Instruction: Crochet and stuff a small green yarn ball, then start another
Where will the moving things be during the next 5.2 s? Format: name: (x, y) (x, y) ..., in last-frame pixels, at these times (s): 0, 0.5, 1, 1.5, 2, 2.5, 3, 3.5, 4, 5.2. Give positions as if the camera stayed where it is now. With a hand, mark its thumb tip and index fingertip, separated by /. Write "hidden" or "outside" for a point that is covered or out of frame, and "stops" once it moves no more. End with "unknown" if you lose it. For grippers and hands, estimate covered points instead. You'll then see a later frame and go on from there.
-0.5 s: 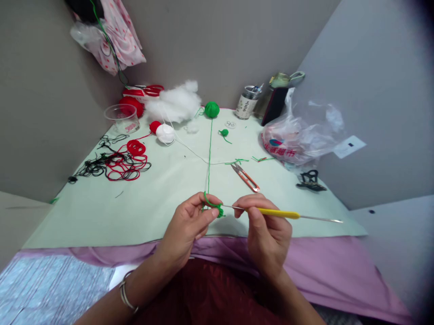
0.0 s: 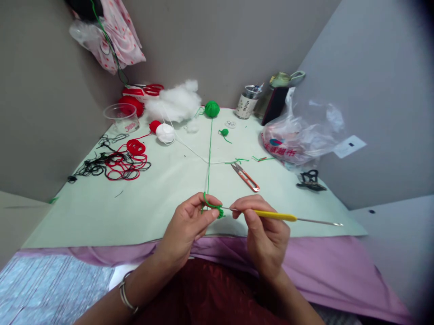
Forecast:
yellow-handled crochet hook: (277, 216) (260, 235) (249, 236) (266, 214) (275, 213) (272, 249) (275, 232) (239, 248) (265, 213) (251, 246)
left hand: (224, 208)/(219, 205) (225, 213)/(208, 179) (225, 209)/(214, 182) (225, 212)/(221, 192) (221, 208)/(220, 193) (221, 208)/(215, 188) (221, 205)/(219, 189) (222, 205)/(220, 187) (223, 206)/(224, 197) (222, 209)/(221, 190)
right hand: (246, 209)/(236, 210) (229, 218)/(219, 212) (230, 215)/(221, 212) (237, 207)/(229, 206) (247, 209)/(236, 211) (237, 225)/(223, 222) (240, 216)/(229, 212) (224, 217)/(214, 210) (234, 206)/(225, 205) (231, 219)/(220, 213)

